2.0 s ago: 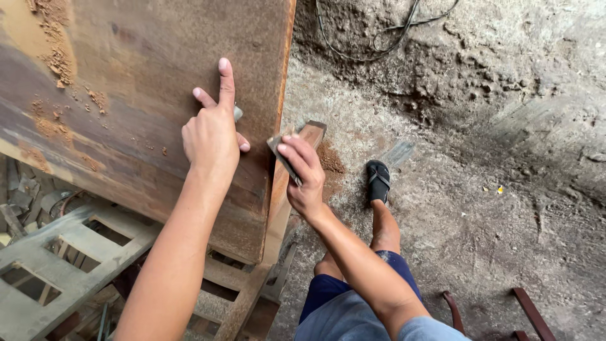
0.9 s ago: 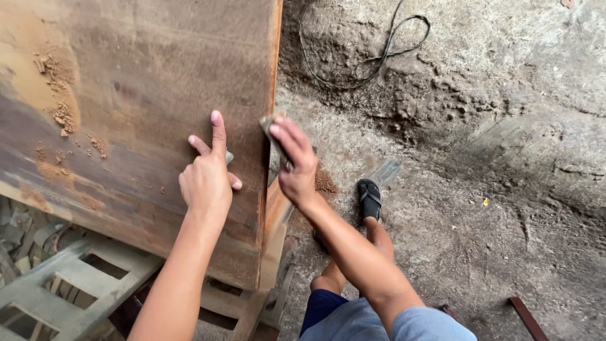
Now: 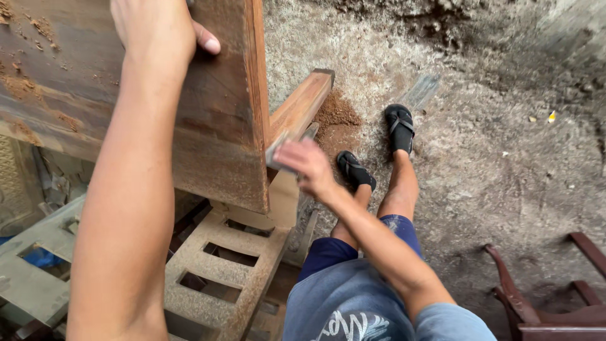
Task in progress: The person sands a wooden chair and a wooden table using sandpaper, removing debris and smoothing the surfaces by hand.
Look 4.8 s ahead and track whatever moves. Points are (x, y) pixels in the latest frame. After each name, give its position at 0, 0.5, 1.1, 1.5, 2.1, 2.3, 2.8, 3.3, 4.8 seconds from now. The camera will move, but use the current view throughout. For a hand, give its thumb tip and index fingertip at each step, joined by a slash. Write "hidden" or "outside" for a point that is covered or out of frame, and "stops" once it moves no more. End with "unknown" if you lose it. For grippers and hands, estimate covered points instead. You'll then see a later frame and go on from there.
flat metal scraper blade: (279, 155) (283, 171) (259, 5) outside outside outside outside outside outside
right hand: (286, 169)/(277, 148) (276, 178)/(275, 167) (234, 1)/outside outside outside outside outside outside outside

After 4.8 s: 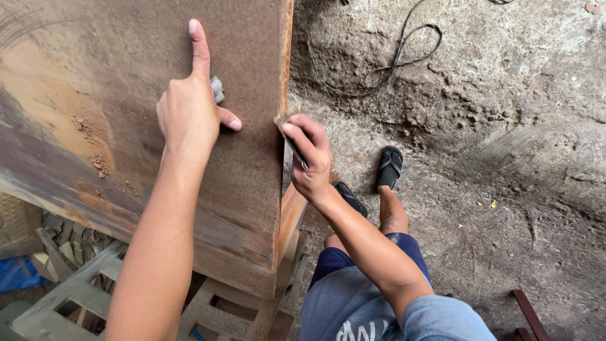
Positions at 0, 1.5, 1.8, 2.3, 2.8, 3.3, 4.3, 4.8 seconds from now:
flat metal scraper blade: (291, 139) (298, 43) (297, 42) (295, 67) (298, 33) outside outside outside
left hand: (214, 85)/(190, 22) (213, 84)/(191, 21) (214, 91)/(188, 21) (206, 75)/(191, 20) (206, 79)/(185, 19) (202, 71)/(190, 23) (219, 81)/(205, 25) (220, 96)/(203, 41)
right hand: (290, 144)/(286, 131) (299, 64)/(294, 36) (299, 57)/(292, 33) (300, 70)/(290, 39) (304, 61)/(293, 23) (317, 14)/outside (470, 117)/(466, 104) outside

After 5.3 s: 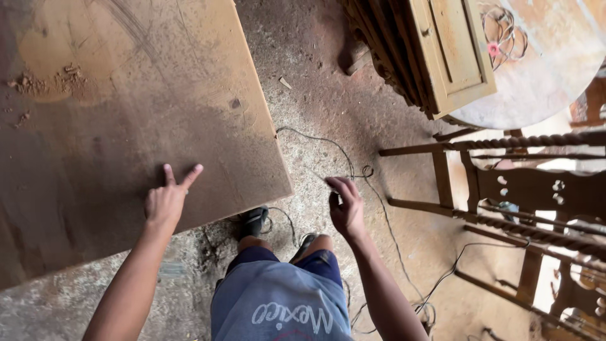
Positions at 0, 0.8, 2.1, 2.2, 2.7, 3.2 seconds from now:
flat metal scraper blade: (325, 182) (294, 188) (288, 185) (282, 186) (318, 141) (317, 176)
small grey wad of sandpaper: hidden hidden (281, 310) (273, 300) (263, 194) (264, 156)
left hand: (177, 189)/(196, 165) (317, 327)/(299, 332) (284, 297)/(270, 299) (281, 292)/(267, 293) (276, 194)/(250, 173) (253, 155)/(238, 146)
right hand: (335, 189)/(330, 177) (303, 205)/(281, 198) (295, 193)/(279, 187) (292, 198)/(271, 194) (323, 148)/(319, 143) (316, 179)/(309, 165)

